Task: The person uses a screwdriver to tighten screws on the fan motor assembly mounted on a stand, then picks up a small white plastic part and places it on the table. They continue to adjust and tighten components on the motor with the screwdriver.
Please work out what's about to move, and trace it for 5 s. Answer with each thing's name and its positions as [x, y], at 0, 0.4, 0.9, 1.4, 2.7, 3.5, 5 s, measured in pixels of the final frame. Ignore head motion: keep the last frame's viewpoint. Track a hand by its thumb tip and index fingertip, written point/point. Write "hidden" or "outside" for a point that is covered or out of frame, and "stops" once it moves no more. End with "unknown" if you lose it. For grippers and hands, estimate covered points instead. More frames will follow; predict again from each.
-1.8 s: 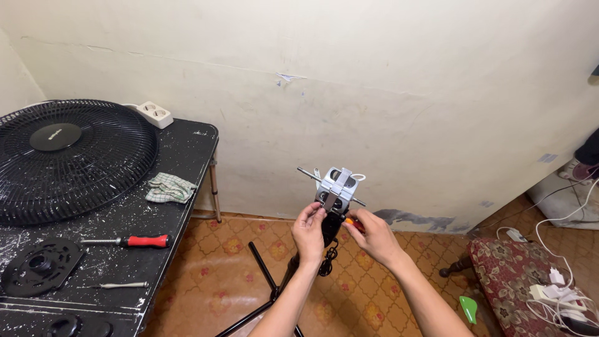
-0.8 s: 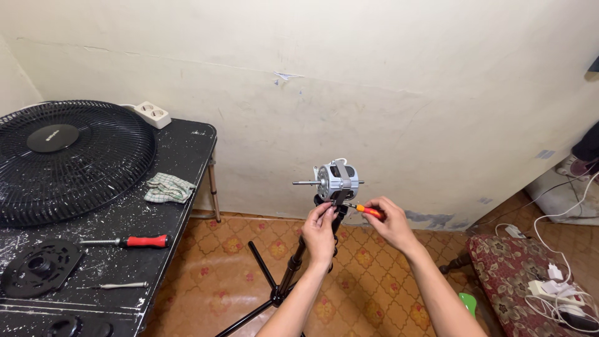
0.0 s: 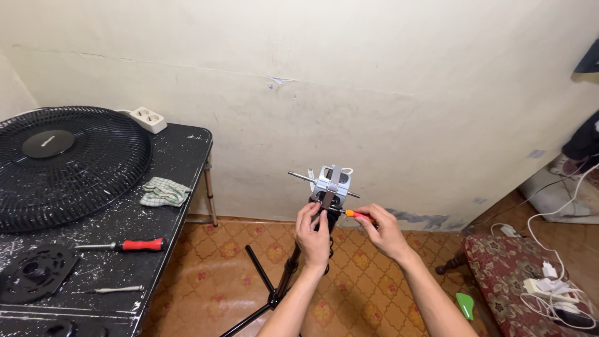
left hand: [324, 212]/[319, 204] [333, 217]/[315, 204] [323, 212]/[318, 208] [322, 212]/[324, 209] [314, 209]/[321, 210] stops
right hand: [357, 218]/[357, 212] [358, 222]/[361, 212] [362, 221]/[361, 213] [362, 221]/[361, 214] [364, 219]/[360, 212] [377, 216]/[363, 218] [379, 219]/[369, 213]

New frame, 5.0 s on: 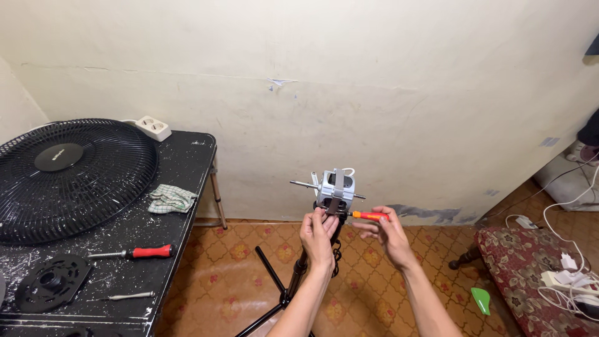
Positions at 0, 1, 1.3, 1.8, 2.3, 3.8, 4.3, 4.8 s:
left hand: [316, 210]/[323, 215] [315, 211]/[324, 215] [314, 210]/[324, 215] [314, 209]/[324, 214] [315, 209]/[325, 214] [327, 211]/[331, 209] [327, 214]/[332, 213] [326, 216]/[330, 216]
right hand: [384, 216]/[374, 211] [364, 220]/[364, 214] [362, 223]/[365, 216] [361, 221]/[361, 214] [365, 219]/[360, 213] [373, 216]/[369, 209] [383, 214]/[378, 209] [382, 220]/[377, 216]

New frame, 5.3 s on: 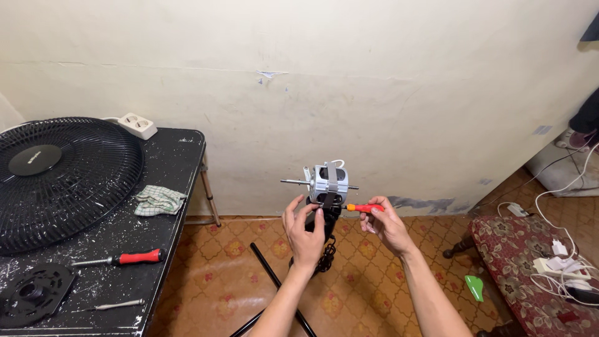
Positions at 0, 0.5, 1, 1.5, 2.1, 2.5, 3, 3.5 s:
red and orange screwdriver: [359, 208] [360, 209] [359, 209] [352, 213] [348, 214] [350, 217] [347, 219] [351, 222]
left hand: [319, 214]/[314, 208] [333, 208]/[320, 206] [330, 209]/[318, 206] [327, 211]/[310, 194] stops
right hand: [374, 209]/[370, 203] [370, 219]/[368, 208] [371, 208]/[368, 205] [358, 219]/[357, 210] [350, 219]/[354, 206] [348, 221]/[358, 222] [346, 227]/[357, 220] [346, 225]/[349, 224]

